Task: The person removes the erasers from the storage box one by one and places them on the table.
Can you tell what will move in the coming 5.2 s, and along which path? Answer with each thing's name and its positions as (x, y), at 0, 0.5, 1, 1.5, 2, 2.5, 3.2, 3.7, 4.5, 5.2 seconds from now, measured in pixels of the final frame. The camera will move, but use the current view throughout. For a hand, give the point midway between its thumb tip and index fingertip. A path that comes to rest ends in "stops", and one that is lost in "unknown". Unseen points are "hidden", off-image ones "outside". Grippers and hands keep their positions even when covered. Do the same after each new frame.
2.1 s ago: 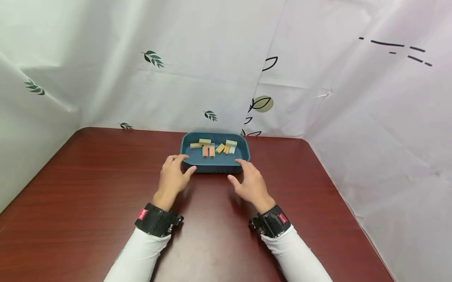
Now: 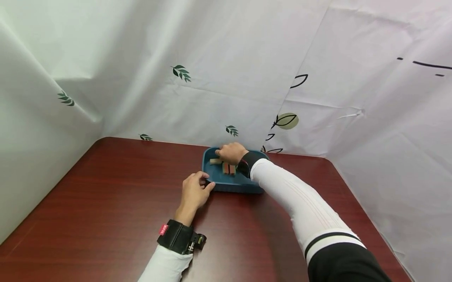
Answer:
orange and green eraser: (224, 156) (223, 156) (228, 163) (230, 188) (223, 206) (220, 215) stops
right hand: (220, 158) (222, 158) (228, 162) (230, 185) (224, 204) (221, 213) (221, 215) (221, 215) (220, 195) (227, 163)

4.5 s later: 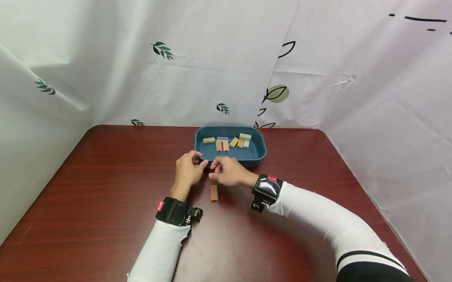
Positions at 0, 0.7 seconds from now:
right hand: (211, 174) (218, 143)

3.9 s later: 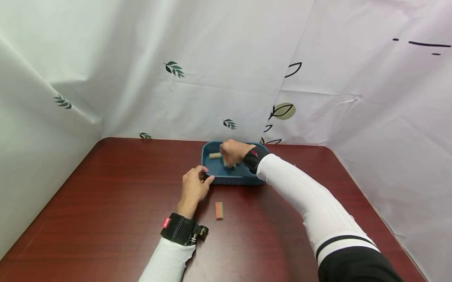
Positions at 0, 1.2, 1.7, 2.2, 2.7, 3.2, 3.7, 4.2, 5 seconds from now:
orange and green eraser: (225, 161) (230, 179) (232, 200) (232, 208) stops
right hand: (224, 161) (228, 181) (230, 204) (230, 211) (231, 212) (231, 212) (229, 203) (228, 178) (231, 158)

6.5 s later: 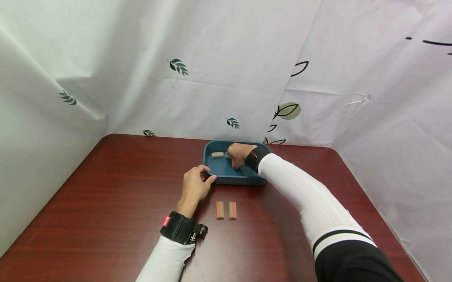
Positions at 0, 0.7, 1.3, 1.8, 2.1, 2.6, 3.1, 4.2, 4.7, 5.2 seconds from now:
peach and green eraser: (234, 162) (234, 162) (235, 162) (236, 161) (236, 159) (241, 161) (246, 174) (245, 201) (245, 204) (244, 205)
right hand: (234, 165) (233, 165) (234, 166) (237, 162) (237, 160) (240, 163) (246, 178) (243, 204) (242, 208) (241, 209)

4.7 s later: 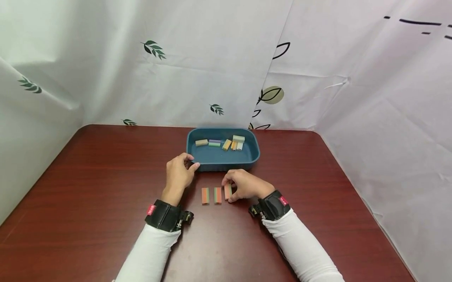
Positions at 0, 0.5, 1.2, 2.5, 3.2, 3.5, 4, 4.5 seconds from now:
right hand: (226, 195) (225, 196) (226, 191) (234, 141) (236, 141) (233, 141) stops

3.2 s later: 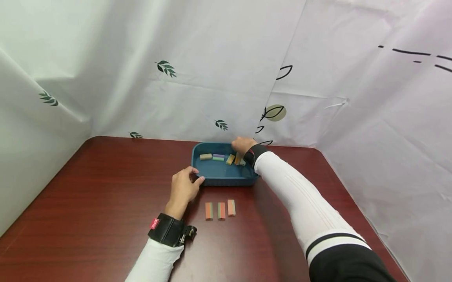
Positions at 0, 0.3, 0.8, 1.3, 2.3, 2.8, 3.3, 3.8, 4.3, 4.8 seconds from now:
pale blue and green eraser: hidden hidden hidden hidden (242, 162) (247, 180) (245, 194) (242, 202) stops
right hand: (240, 154) (237, 154) (237, 154) (237, 152) (244, 162) (250, 176) (248, 191) (247, 199) stops

